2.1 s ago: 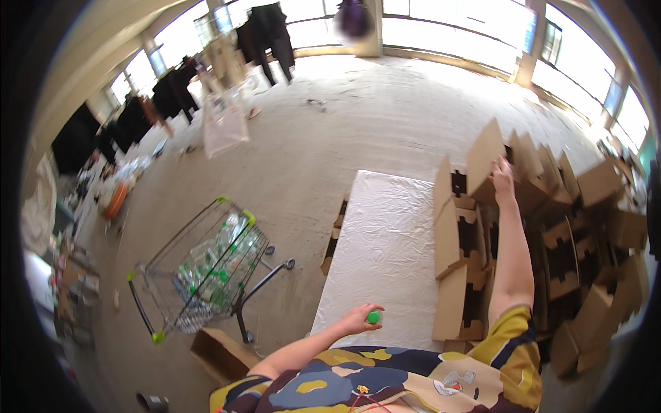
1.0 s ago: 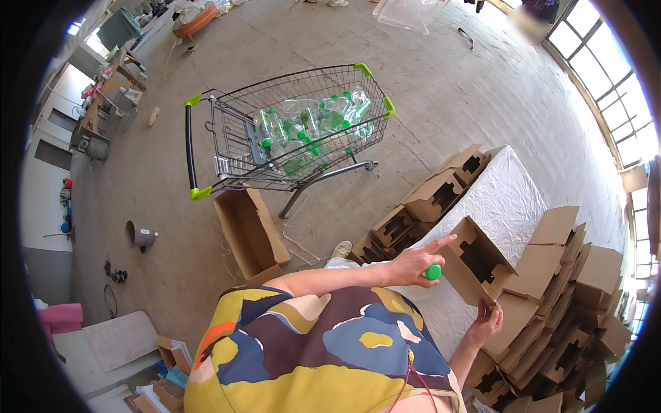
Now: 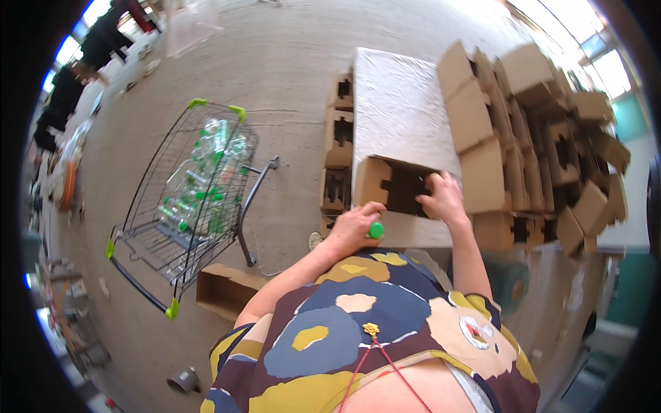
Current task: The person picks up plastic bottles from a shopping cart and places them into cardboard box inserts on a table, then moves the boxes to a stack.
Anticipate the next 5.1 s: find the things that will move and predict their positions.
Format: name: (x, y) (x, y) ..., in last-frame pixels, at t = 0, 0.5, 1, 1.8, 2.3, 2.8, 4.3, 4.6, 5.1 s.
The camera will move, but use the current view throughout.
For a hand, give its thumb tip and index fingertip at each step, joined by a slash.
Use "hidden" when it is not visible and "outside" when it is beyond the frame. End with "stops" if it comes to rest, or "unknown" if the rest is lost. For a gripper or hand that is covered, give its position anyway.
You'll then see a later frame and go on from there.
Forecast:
brown cardboard box with flaps: (398, 188) (397, 189) (408, 188) (408, 182) (406, 180) (406, 182) (397, 181) (408, 178) (389, 177)
clear plastic bottle with green cap: (374, 231) (368, 235) (368, 229) (365, 224) (365, 224) (359, 211) (394, 187) hidden hidden
left hand: (378, 237)/(378, 220) (378, 241)/(376, 225) (380, 233)/(376, 218) (377, 231)/(377, 215) (375, 230)/(376, 213) (378, 220)/(381, 200) (407, 180)/(405, 172) (407, 175)/(410, 158) (213, 169)/(210, 165)
right hand: (421, 200)/(430, 185) (420, 200)/(426, 171) (455, 190)/(456, 172) (373, 182)/(378, 175) (365, 185)/(361, 165) (393, 200)/(396, 186) (397, 208)/(395, 208) (400, 204)/(398, 204) (390, 201)/(387, 188)

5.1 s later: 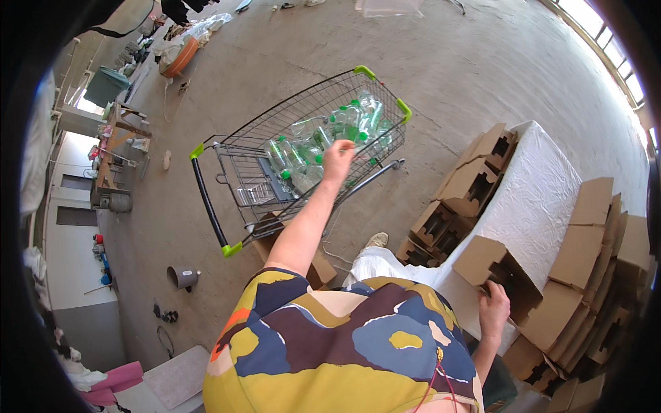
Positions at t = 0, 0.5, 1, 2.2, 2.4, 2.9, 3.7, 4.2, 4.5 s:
brown cardboard box with flaps: (498, 275) (492, 274) (499, 281) (510, 295) (513, 292) (503, 289) (511, 287) stops
clear plastic bottle with green cap and label: (299, 181) (301, 187) (289, 162) (498, 269) (510, 301) (489, 279) (499, 274) stops
left hand: (351, 150)/(351, 144) (293, 177)/(291, 179) (282, 156)/(285, 160) (459, 262)/(474, 253) (490, 287)/(497, 279) (473, 279)/(480, 276) (500, 287)/(512, 286) (475, 281)/(492, 265) (477, 284)/(497, 271)
right hand: (484, 295)/(490, 282) (479, 296)/(489, 288) (476, 292)/(480, 290) (480, 305)/(483, 296) (483, 316)/(486, 306) (479, 308)/(480, 305) (503, 314)/(512, 315) (513, 316)/(529, 312) (515, 311)/(528, 303)

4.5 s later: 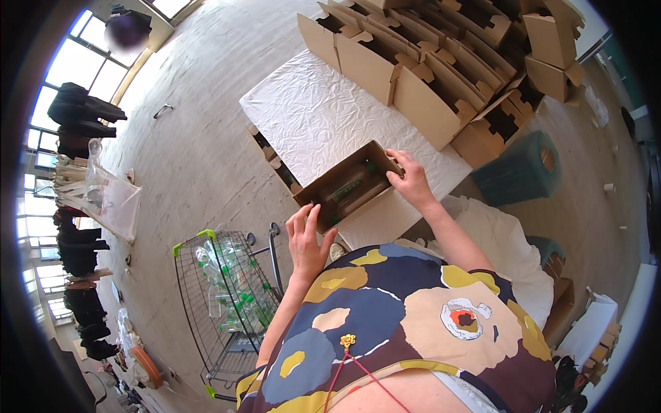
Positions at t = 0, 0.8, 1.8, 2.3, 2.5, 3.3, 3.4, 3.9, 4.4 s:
left hand: (331, 229)/(318, 208) (317, 207)/(303, 184) (328, 215)/(325, 200) (334, 232)/(337, 222) (330, 223)/(323, 206) (336, 200)/(334, 188) (326, 201)/(324, 190) (339, 211)/(326, 190) (336, 214)/(330, 194)
right hand: (390, 173)/(388, 153) (382, 166)/(388, 150) (382, 157)/(386, 148) (390, 172)/(386, 148) (381, 182)/(375, 162) (371, 177)/(374, 162) (379, 182)/(377, 165) (379, 177)/(385, 164) (379, 171)/(385, 152)

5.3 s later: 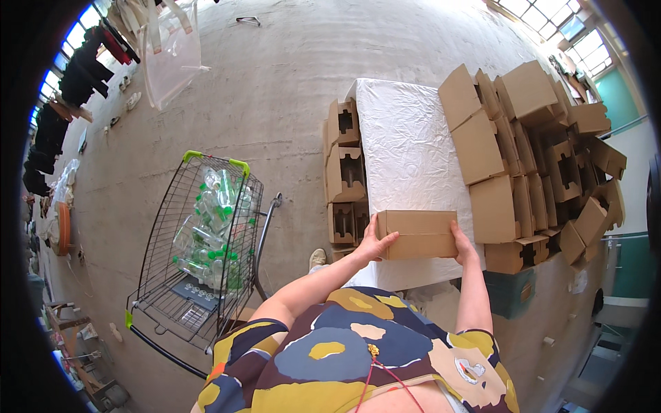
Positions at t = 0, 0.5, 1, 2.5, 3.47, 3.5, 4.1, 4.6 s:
brown cardboard box with flaps: (417, 234) (395, 248) (394, 247) (335, 253) (372, 236) stops
left hand: (398, 233)/(376, 212) (376, 237)/(364, 214) (365, 226)/(361, 217) (325, 240)/(322, 228) (378, 220)/(377, 214) (379, 218)/(378, 212) (374, 222)/(373, 213) (355, 235)/(351, 229)
right hand: (455, 220)/(447, 222) (436, 252)/(427, 250) (434, 248)/(418, 250) (361, 273)/(352, 272) (387, 254)/(378, 247) (388, 252)/(379, 246) (385, 260)/(375, 256) (403, 247)/(411, 249)

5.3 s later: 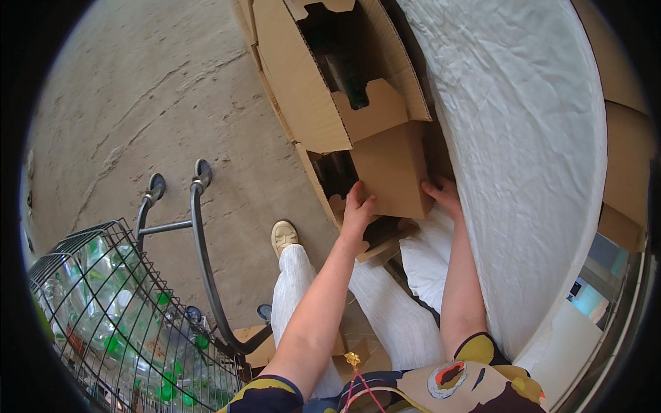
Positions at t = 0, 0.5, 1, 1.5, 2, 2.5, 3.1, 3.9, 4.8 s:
brown cardboard box with flaps: (393, 170) (375, 179) (377, 178) (369, 178) (383, 179) (425, 182) (423, 176) (423, 171) (393, 168)
left hand: (374, 195)/(361, 181) (370, 200)/(354, 186) (377, 192)/(354, 176) (373, 193)/(352, 181) (364, 180)/(365, 182) (410, 190)/(395, 188) (404, 184)/(392, 181) (407, 179)/(396, 177) (384, 201)/(370, 185)
right hand: (426, 182)/(438, 172) (398, 196)/(431, 177) (390, 191)/(422, 148) (376, 190)/(409, 143) (394, 181)/(423, 143) (437, 197)/(460, 177) (433, 193)/(455, 171) (433, 185)/(452, 172) (412, 171)/(426, 139)

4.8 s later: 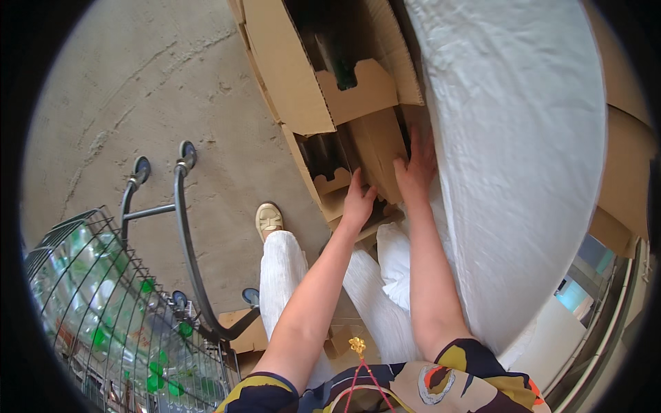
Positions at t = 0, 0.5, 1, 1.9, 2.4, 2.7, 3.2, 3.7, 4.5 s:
brown cardboard box with flaps: (380, 153) (401, 167) hidden hidden hidden hidden hidden hidden hidden
left hand: (372, 187)/(359, 170) (350, 286)/(351, 271) (392, 317)/(390, 293) (483, 306)/(474, 280) (482, 291)/(471, 263) (502, 302)/(487, 272) (542, 276)/(525, 251) (544, 272)/(530, 245) unknown
right hand: (402, 157)/(418, 125) (333, 308)/(323, 290) (438, 373)/(438, 355) (624, 259)/(631, 240) unknown

